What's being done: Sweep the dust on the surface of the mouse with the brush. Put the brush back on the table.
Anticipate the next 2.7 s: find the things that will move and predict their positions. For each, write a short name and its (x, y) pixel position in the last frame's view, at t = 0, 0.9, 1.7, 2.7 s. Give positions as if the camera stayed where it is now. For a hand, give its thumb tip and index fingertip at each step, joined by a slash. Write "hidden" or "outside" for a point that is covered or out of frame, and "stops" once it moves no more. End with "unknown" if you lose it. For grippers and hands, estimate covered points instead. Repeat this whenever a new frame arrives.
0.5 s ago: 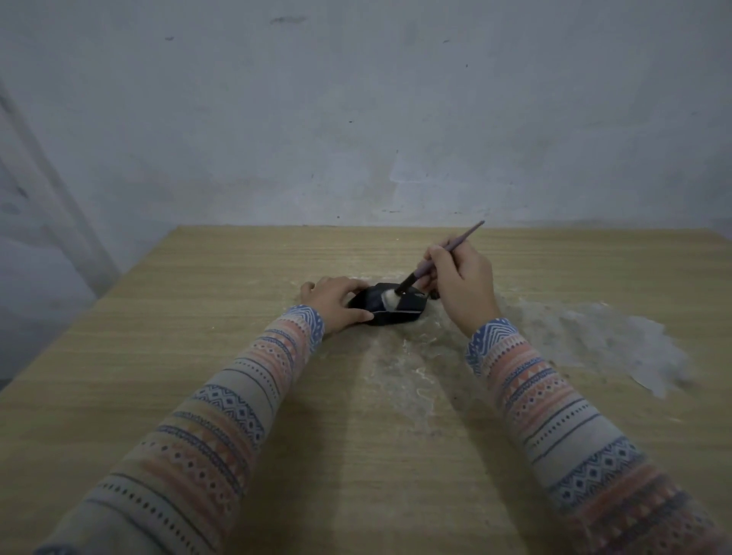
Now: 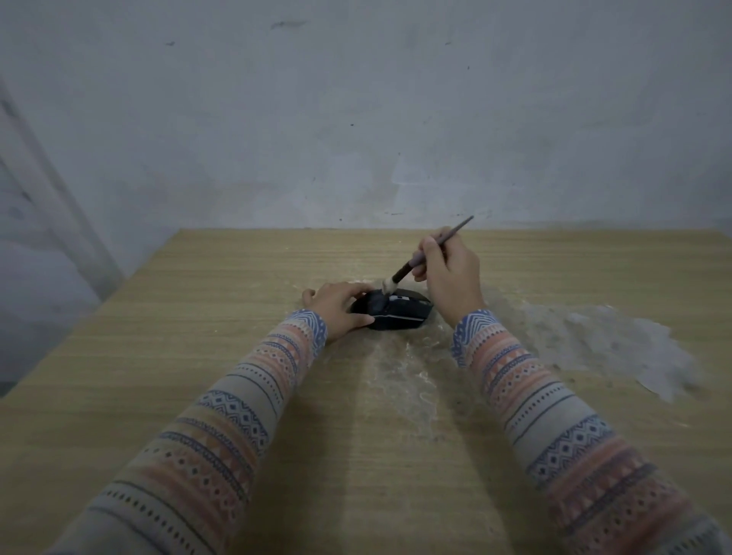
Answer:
black computer mouse: (391, 309) (388, 308) (397, 291) (413, 259)
small brush with gray and black handle: (428, 253) (426, 269) (461, 261) (454, 266)
bundled black mouse cable: hidden hidden (392, 260) (398, 230)
left hand: (373, 312)/(374, 284) (375, 311)/(370, 286) (411, 305)/(375, 292) (435, 266)/(396, 263)
right hand: (428, 238)/(418, 248) (428, 250)/(418, 266) (456, 255)/(456, 264) (449, 259)/(463, 275)

